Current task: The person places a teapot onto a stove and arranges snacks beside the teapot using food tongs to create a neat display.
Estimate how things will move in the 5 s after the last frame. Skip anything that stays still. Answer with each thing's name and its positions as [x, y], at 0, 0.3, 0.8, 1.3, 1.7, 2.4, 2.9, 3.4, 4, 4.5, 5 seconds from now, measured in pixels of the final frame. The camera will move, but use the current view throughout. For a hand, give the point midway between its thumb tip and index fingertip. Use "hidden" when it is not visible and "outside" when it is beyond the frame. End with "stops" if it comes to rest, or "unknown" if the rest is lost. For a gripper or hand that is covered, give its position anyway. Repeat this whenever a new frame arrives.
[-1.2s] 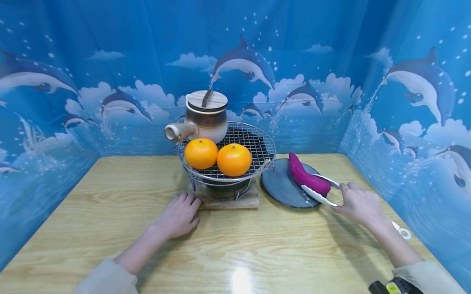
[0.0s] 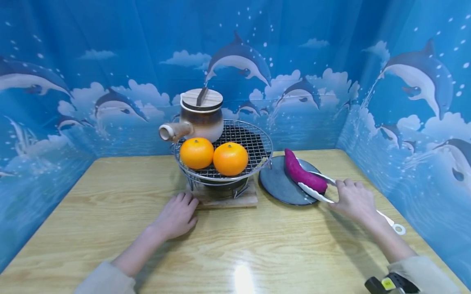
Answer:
purple sweet potato: [302, 176] [302, 172] [303, 163] [300, 155] [296, 150] [289, 144] [287, 138] [282, 134] [273, 130] [265, 131] [258, 132]
white-tipped metal food tongs: [340, 198] [340, 197] [342, 189] [342, 182] [339, 178] [335, 172] [333, 167] [329, 162] [320, 157] [313, 156] [306, 154]
right hand: [334, 195] [334, 193] [336, 187] [336, 179] [333, 175] [329, 167] [328, 163] [324, 158] [315, 153] [305, 152] [299, 152]

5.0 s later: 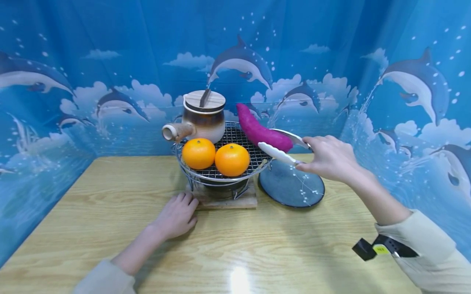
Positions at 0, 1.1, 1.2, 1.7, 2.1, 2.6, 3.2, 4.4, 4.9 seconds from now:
purple sweet potato: [260, 134] [250, 137] stops
white-tipped metal food tongs: [306, 156] [297, 156] [297, 156] [296, 156] [295, 155] [293, 155] [293, 157] [312, 161] [329, 165]
right hand: [299, 154] [290, 154] [290, 155] [289, 155] [288, 156] [286, 156] [285, 157] [305, 157] [320, 158]

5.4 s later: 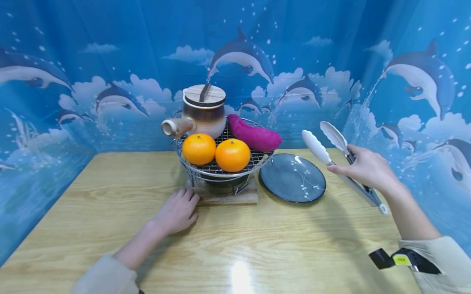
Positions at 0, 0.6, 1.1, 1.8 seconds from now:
white-tipped metal food tongs: [344, 165] [352, 180] [356, 188] [354, 191]
right hand: [338, 155] [347, 173] [350, 188] [349, 188]

